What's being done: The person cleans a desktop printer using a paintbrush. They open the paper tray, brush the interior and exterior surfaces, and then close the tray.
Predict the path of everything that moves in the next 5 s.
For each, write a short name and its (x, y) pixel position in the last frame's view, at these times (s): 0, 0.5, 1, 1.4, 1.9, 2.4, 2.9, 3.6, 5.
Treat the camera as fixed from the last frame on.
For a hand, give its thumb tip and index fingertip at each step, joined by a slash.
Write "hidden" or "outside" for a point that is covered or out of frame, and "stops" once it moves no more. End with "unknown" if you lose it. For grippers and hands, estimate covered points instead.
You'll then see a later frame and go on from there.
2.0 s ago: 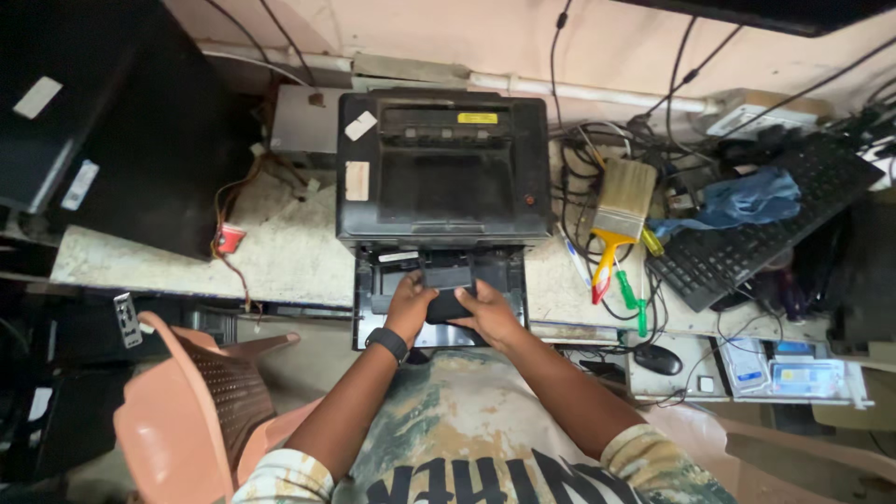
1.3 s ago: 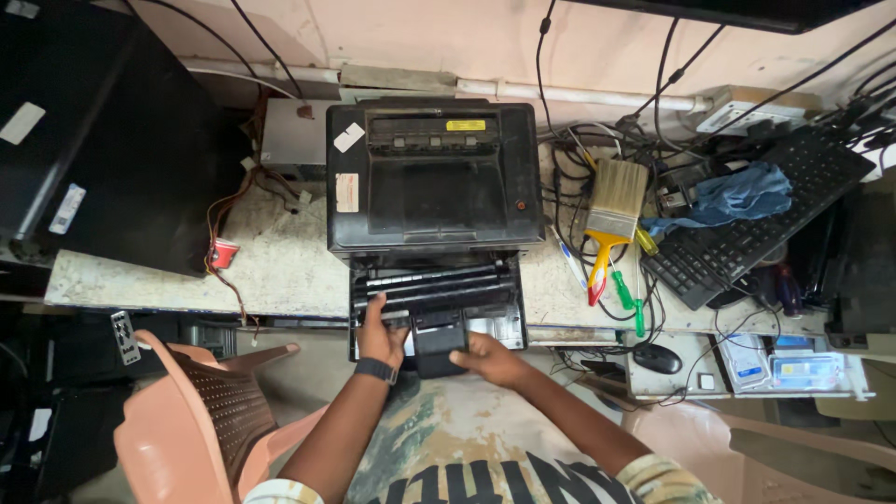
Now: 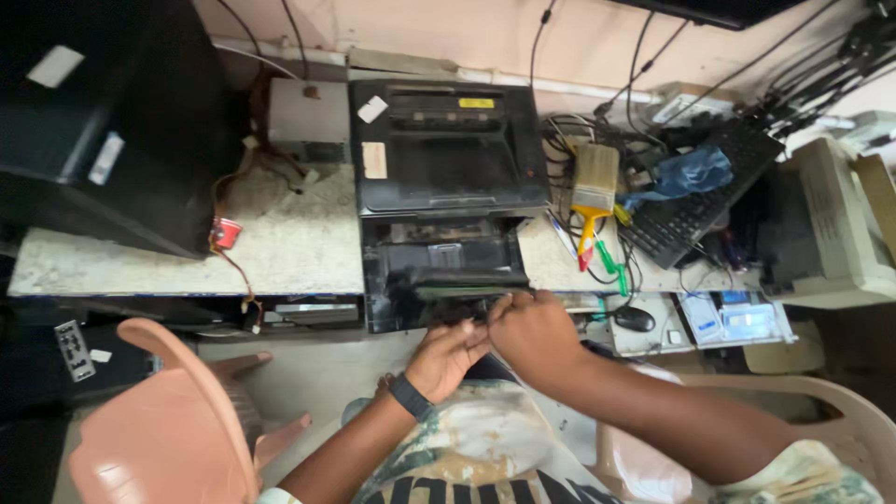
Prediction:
black toner cartridge: (455, 298) (454, 277) (458, 276) (456, 264) (455, 257) (457, 252) (459, 243) (460, 233) (454, 232)
left hand: (464, 325)/(476, 327) (432, 298)/(463, 295) (429, 283)/(455, 287) (426, 268)/(444, 272) (422, 258)/(440, 261) (430, 238)/(450, 246) (460, 267)/(457, 263) (457, 237)/(451, 230) (447, 230)/(441, 225)
right hand: (511, 334)/(513, 313) (459, 380)/(467, 348) (495, 323)/(481, 305) (485, 306)/(469, 286) (486, 289)/(470, 270) (488, 273)/(473, 256) (483, 256)/(470, 239) (479, 251)/(474, 248) (471, 229)/(468, 226)

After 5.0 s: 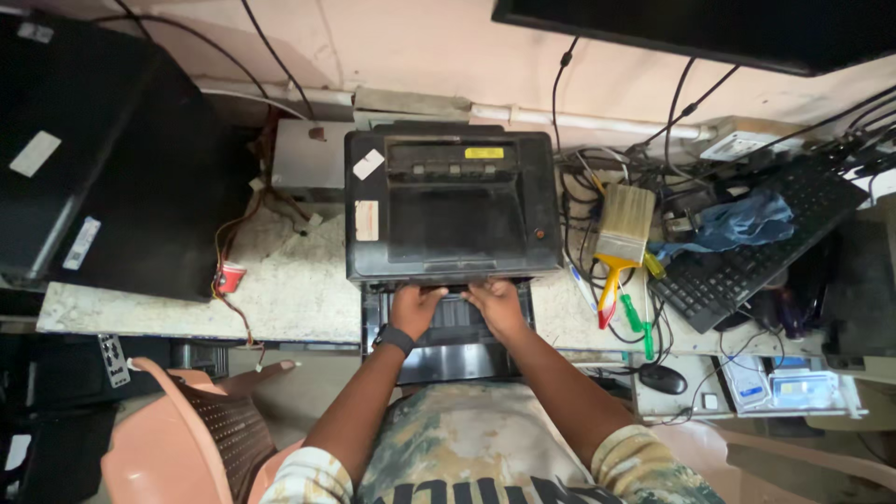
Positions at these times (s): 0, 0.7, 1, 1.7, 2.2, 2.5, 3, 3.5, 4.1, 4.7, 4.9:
left hand: (445, 291)/(439, 283) (441, 291)/(439, 288) (441, 290)/(439, 287) (441, 291)/(441, 289) (434, 293)/(430, 282) (430, 293)/(427, 283) (433, 296)/(431, 291) (433, 291)/(429, 285) (435, 284)/(427, 270) (384, 276)/(351, 253) (400, 260)/(335, 227)
right hand: (474, 286)/(470, 281) (470, 284)/(466, 280) (471, 282)/(464, 282) (471, 285)/(463, 284) (484, 283)/(476, 283) (487, 284)/(474, 285) (486, 287)/(472, 286) (479, 294)/(485, 274) (485, 277)/(475, 273) (459, 266)/(453, 264) (463, 265)/(454, 265)

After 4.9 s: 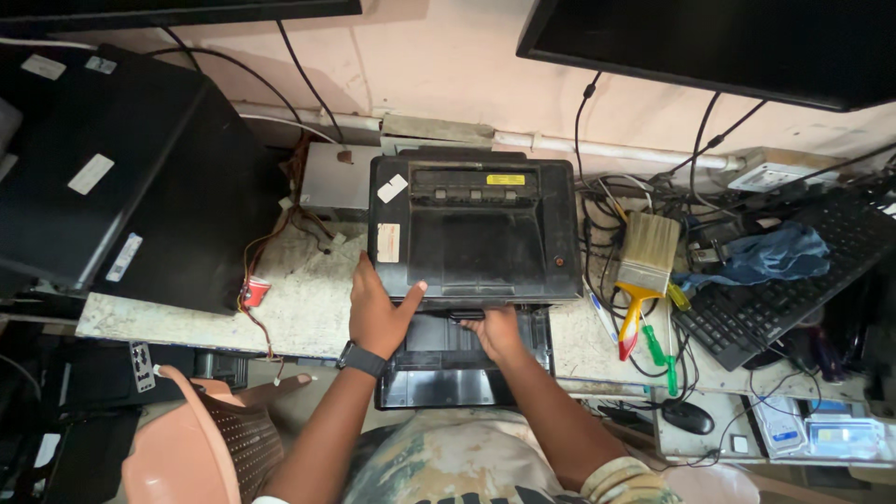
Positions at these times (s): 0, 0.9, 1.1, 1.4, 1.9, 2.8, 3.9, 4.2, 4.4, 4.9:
black printer front cover: (462, 375) (462, 375) (462, 375) (462, 375) (464, 352) (460, 326) (463, 328) (465, 326) stops
left hand: (422, 284)/(361, 249) (422, 294)/(364, 257) (425, 295)/(370, 258) (403, 355)/(354, 339) (386, 366)/(389, 364) (400, 333)/(390, 331) stops
right hand: (483, 291)/(475, 291) (479, 291)/(475, 291) (505, 282)/(485, 285) (533, 291)/(495, 289) (548, 285)/(488, 283) (541, 271)/(492, 277) (522, 324)/(487, 292) (503, 301)/(463, 298) (492, 298)/(453, 293) (492, 295)/(453, 287)

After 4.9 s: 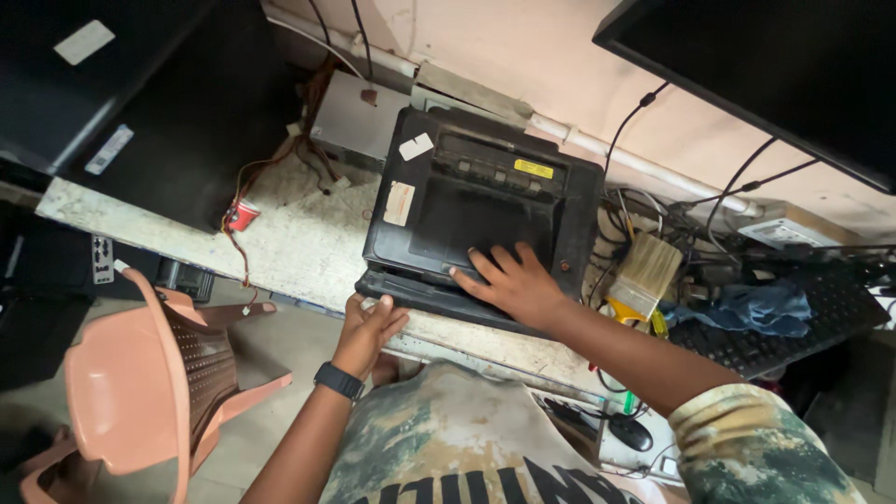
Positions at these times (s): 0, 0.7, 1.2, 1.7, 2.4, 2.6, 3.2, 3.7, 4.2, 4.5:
black desktop printer: (483, 220) (484, 224) (473, 216) (486, 226) (473, 235) (475, 238) (478, 247) (475, 266) stops
left hand: (386, 297)/(379, 291) (389, 292)/(380, 285) (388, 291)/(363, 284) (389, 291)/(361, 247) (357, 236)/(376, 230) (363, 239)/(381, 233) (343, 276)/(359, 270) (388, 266)/(375, 233) (407, 280)/(383, 229) (403, 282)/(368, 231)
right hand: (491, 290)/(453, 272) (501, 295)/(453, 278) (539, 287)/(539, 246) (538, 329)/(571, 300) (561, 296)/(550, 287) (564, 291)/(553, 282) (547, 317)/(543, 311) (577, 306)/(589, 287) (535, 321)/(572, 296) (533, 325)/(582, 310)

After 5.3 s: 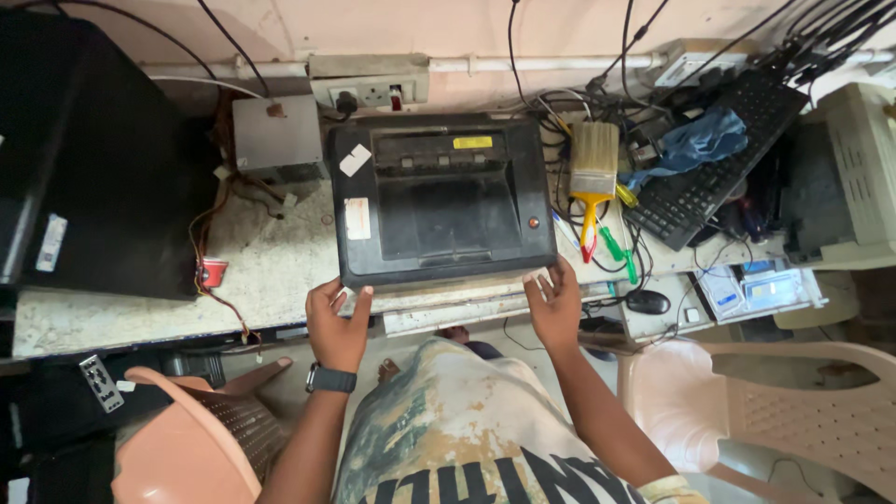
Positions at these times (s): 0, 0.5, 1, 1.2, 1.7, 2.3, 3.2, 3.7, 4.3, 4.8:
gray printer paper tray: hidden hidden hidden hidden (439, 295) (435, 312) (440, 317) (435, 314) (441, 311) (441, 306)
left hand: (367, 289)/(342, 281) (380, 321)/(352, 292) (399, 309)/(378, 274) (397, 303)/(379, 274) (400, 300)/(383, 273) (395, 356)/(392, 336) (402, 347)/(388, 335) (423, 380)/(419, 370) (412, 325)/(423, 327) (415, 326)/(422, 327)
right hand: (529, 277)/(554, 253) (437, 343)/(453, 302) (427, 328)/(431, 295) (430, 324)/(434, 295) (444, 315)/(440, 302) (453, 337)/(455, 325) (445, 303)/(447, 297) (448, 296)/(445, 290) (449, 321)/(447, 315) (447, 330)/(446, 323)

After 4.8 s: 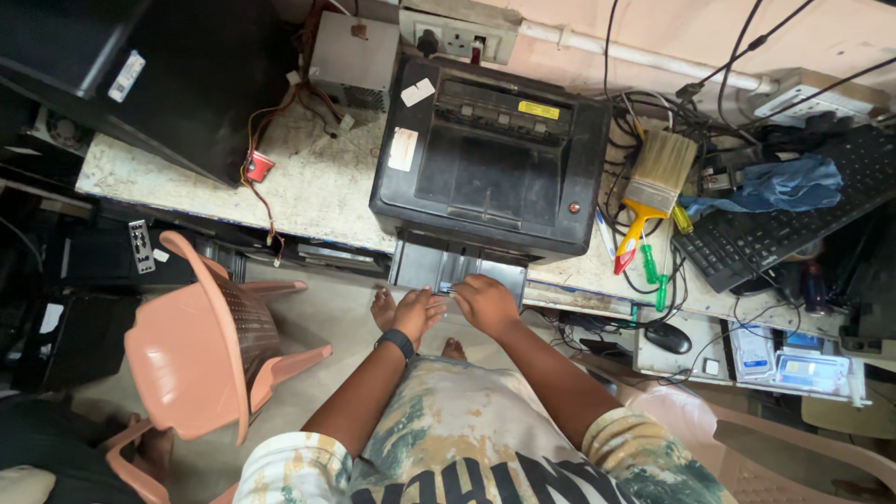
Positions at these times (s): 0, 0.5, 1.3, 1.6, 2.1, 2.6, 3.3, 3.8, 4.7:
right hand: (454, 298)/(456, 291) (452, 296)/(456, 293) (449, 290)/(457, 286) (450, 287)/(456, 283) (457, 288)/(459, 281) (466, 289)/(461, 277) (456, 278)/(456, 272) stops

